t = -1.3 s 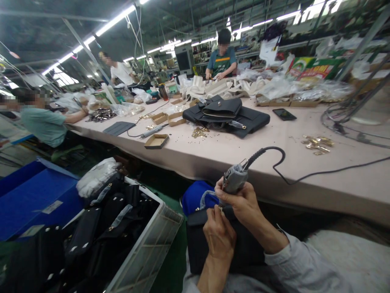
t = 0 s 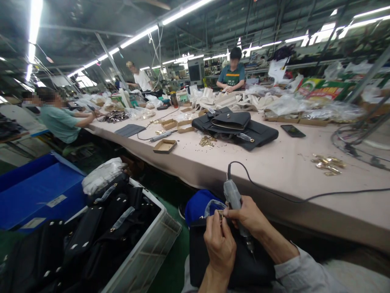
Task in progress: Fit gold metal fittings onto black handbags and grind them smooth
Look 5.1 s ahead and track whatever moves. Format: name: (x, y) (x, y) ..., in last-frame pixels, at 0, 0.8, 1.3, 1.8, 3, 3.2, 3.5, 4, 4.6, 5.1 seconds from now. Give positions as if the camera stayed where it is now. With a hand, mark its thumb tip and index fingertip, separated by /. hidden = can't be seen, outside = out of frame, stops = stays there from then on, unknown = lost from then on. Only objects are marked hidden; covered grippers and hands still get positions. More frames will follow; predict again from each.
grey corded electric rotary tool: (236, 208) (234, 205) (234, 204) (234, 205) (246, 188) (243, 188) (241, 188) (241, 188) (230, 194) (227, 192)
left hand: (222, 221)/(220, 210) (221, 220)/(220, 209) (220, 215)/(223, 210) (222, 215)/(222, 216) (219, 219)/(220, 219) (218, 219)/(219, 219) (218, 219)/(218, 217) (218, 220)/(218, 218) (218, 223)/(222, 226) (221, 224)/(225, 229)
right hand: (224, 212)/(227, 208) (222, 209)/(227, 208) (224, 209)/(229, 208) (222, 210)/(228, 209) (220, 188)/(228, 188) (218, 189)/(226, 189) (217, 187)/(222, 191) (217, 188)/(223, 190) (206, 201)/(217, 199) (208, 209)/(217, 198)

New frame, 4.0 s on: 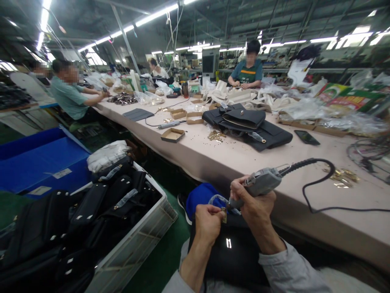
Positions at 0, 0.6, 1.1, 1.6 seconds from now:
grey corded electric rotary tool: (258, 186) (245, 189) (241, 188) (320, 183)
black handbag with gold clasp: (230, 249) (231, 250) (232, 250) (237, 246)
left hand: (223, 213)/(224, 212) (223, 216)/(227, 220) (226, 217)/(230, 222) (231, 212)/(233, 213)
right hand: (232, 181)/(237, 185) (219, 193)/(230, 193) (220, 201)/(230, 192) (301, 177)/(303, 177)

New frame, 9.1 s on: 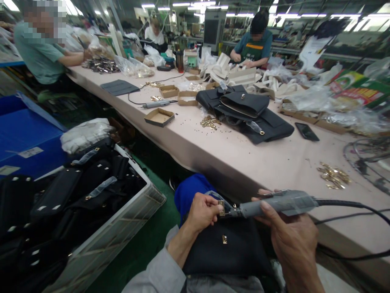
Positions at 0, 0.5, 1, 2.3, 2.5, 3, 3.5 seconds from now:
grey corded electric rotary tool: (276, 205) (274, 205) (259, 212) (238, 210) (243, 215) (262, 217) hidden
left hand: (223, 207)/(221, 213) (222, 208)/(221, 214) (223, 208)/(222, 214) (225, 219)/(221, 222) (223, 216)/(221, 219) (225, 212)/(224, 217) (225, 213)/(224, 219)
right hand: (263, 201)/(270, 193) (260, 202)/(268, 194) (240, 217)/(250, 196) (232, 233)/(221, 209) (232, 232)/(226, 213) (245, 228)/(251, 206) unknown

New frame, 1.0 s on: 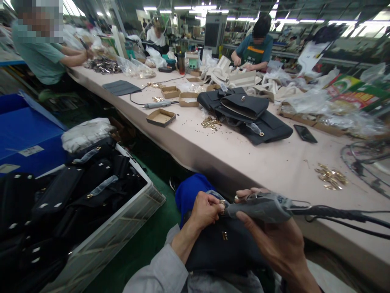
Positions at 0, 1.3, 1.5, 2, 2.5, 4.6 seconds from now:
grey corded electric rotary tool: (259, 209) (238, 206) (243, 211) (262, 214) hidden (279, 212)
left hand: (223, 207)/(223, 212) (225, 217)/(221, 220) (223, 214)/(221, 217) (226, 211)/(224, 215) (225, 211)/(224, 217) (228, 209)/(225, 212)
right hand: (240, 214)/(250, 194) (233, 228)/(222, 205) (233, 227)/(227, 210) (245, 224)/(251, 203) unknown

